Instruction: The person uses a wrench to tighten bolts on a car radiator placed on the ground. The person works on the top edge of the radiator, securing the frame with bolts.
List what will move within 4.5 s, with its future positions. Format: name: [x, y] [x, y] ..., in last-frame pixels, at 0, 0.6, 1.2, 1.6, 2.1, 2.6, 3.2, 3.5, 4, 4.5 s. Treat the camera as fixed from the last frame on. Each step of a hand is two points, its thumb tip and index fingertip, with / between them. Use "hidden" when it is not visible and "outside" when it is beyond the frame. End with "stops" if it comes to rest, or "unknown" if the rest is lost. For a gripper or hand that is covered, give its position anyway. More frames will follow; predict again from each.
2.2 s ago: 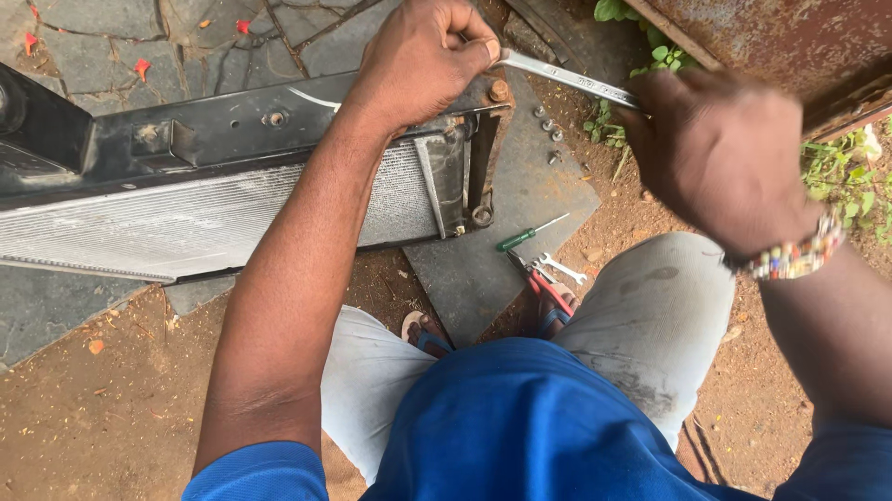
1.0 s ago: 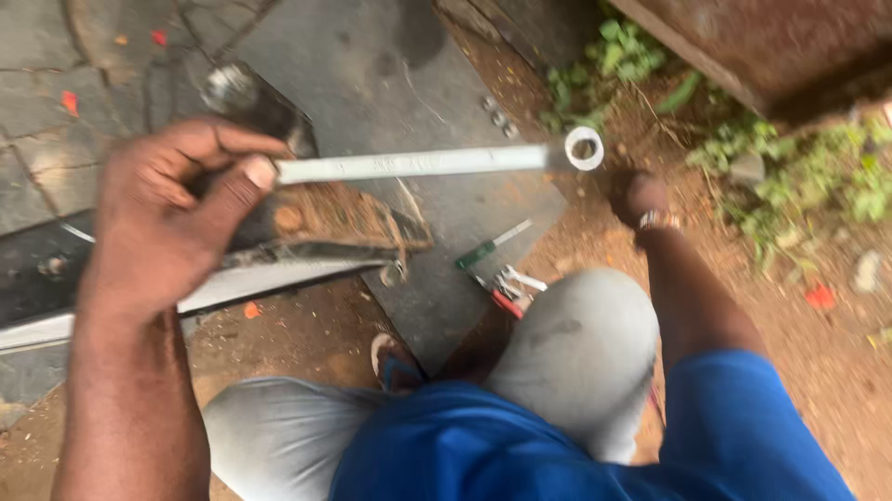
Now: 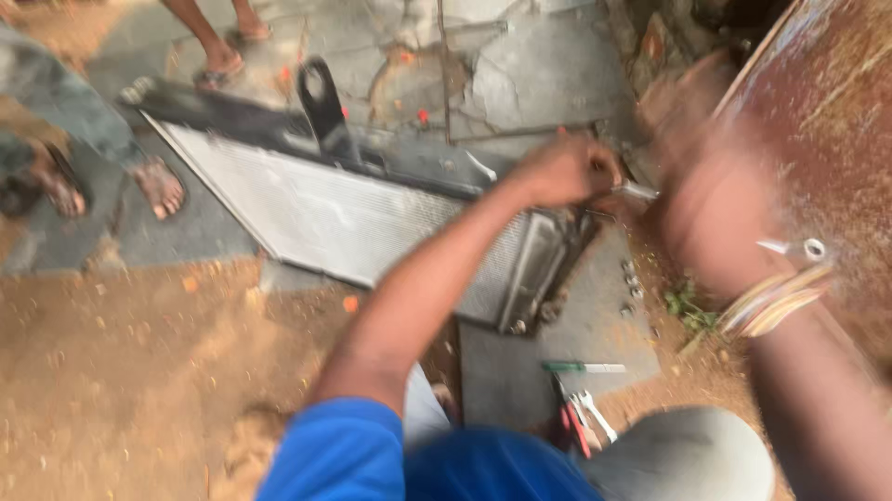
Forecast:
silver double-ended ring wrench: [718, 221] [698, 223] [650, 238] [668, 240] [666, 166] [689, 223] [667, 258] [663, 248] [681, 247] [669, 171]
left hand: [618, 201]/[613, 202] [607, 197]/[603, 200] [598, 181]/[585, 186] [589, 183]/[584, 184] [593, 190]/[584, 197] [592, 191]/[583, 193] [594, 193]/[589, 191] [590, 184]/[586, 186] [592, 185]/[587, 189] [585, 184]/[582, 190]
right hand: [660, 244]/[697, 211] [707, 238]/[714, 220] [682, 277]/[667, 244] [688, 256]/[672, 225] [684, 136]/[695, 155] [704, 245]/[711, 238] [689, 298]/[670, 273] [676, 282]/[662, 257] [743, 266]/[725, 263] [728, 128]/[673, 159]

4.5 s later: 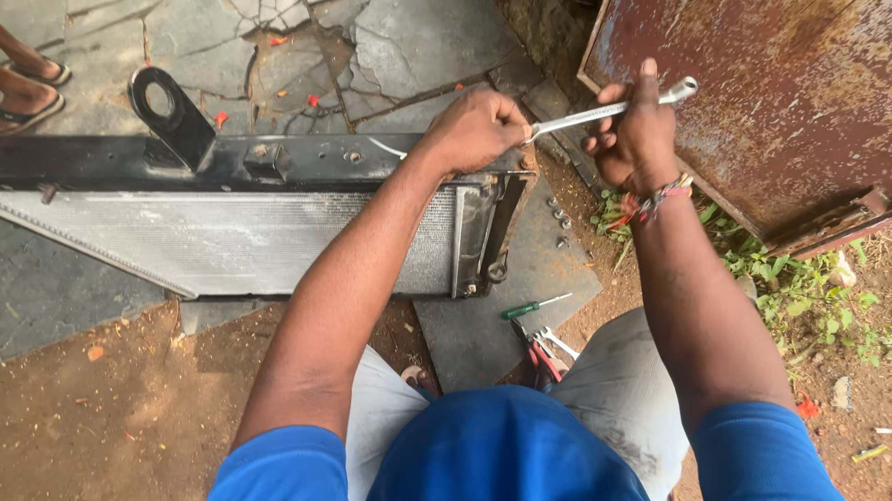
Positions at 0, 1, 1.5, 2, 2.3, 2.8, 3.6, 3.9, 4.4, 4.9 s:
silver double-ended ring wrench: [606, 110] [560, 223] [600, 114] [632, 169] [607, 197] [647, 129] [630, 136] [632, 136] [651, 170] [640, 186]
right hand: [658, 58]/[609, 98] [536, 214]/[546, 198] [617, 91]/[594, 106] [631, 151]/[612, 151] [595, 184]/[583, 171] [660, 114]/[625, 123] [654, 119]/[620, 123] [651, 120]/[618, 126] [673, 159]/[645, 156] [660, 176]/[632, 173]

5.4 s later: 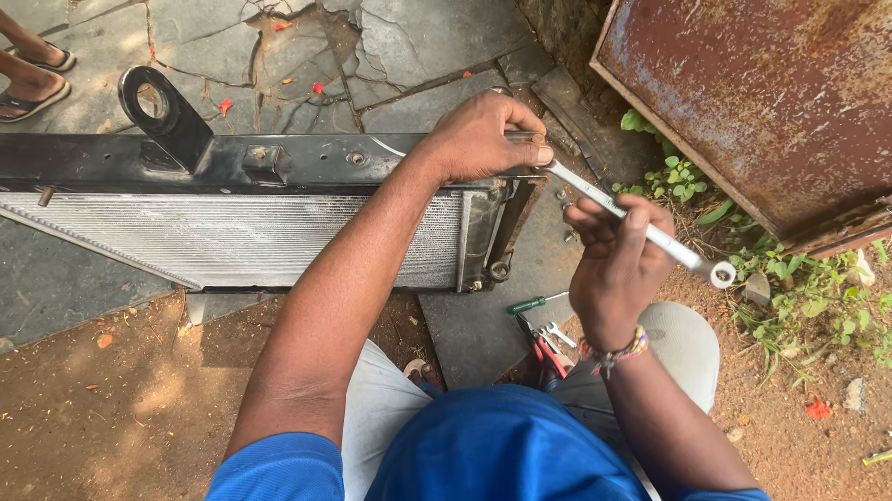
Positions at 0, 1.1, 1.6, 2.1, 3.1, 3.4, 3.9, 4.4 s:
silver double-ended ring wrench: [634, 221] [644, 219] [636, 126] [650, 109] [611, 102] [586, 76] [652, 131] [639, 207]
right hand: [637, 216]/[622, 202] [719, 198]/[643, 212] [662, 43]/[645, 101] [720, 37]/[661, 107] [640, 19]/[606, 38] [596, 12]/[574, 43] [709, 81]/[672, 106] [715, 219]/[658, 205]

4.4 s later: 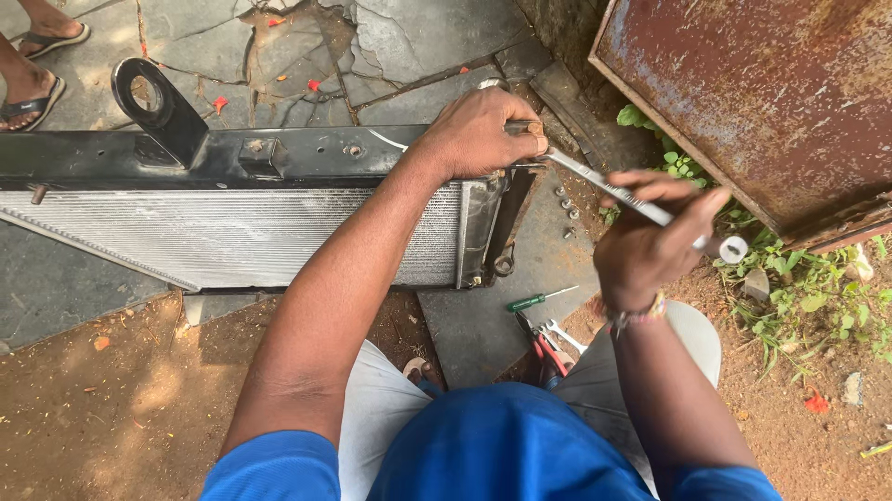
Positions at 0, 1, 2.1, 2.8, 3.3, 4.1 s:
silver double-ended ring wrench: [641, 205] [652, 156] [609, 58] [656, 152] [628, 90] [585, 75]
right hand: [719, 218]/[661, 203] [708, 144]/[672, 151] [637, 1]/[612, 39] [711, 127]/[665, 132] [662, 53]/[638, 78] [599, 32]/[580, 67]

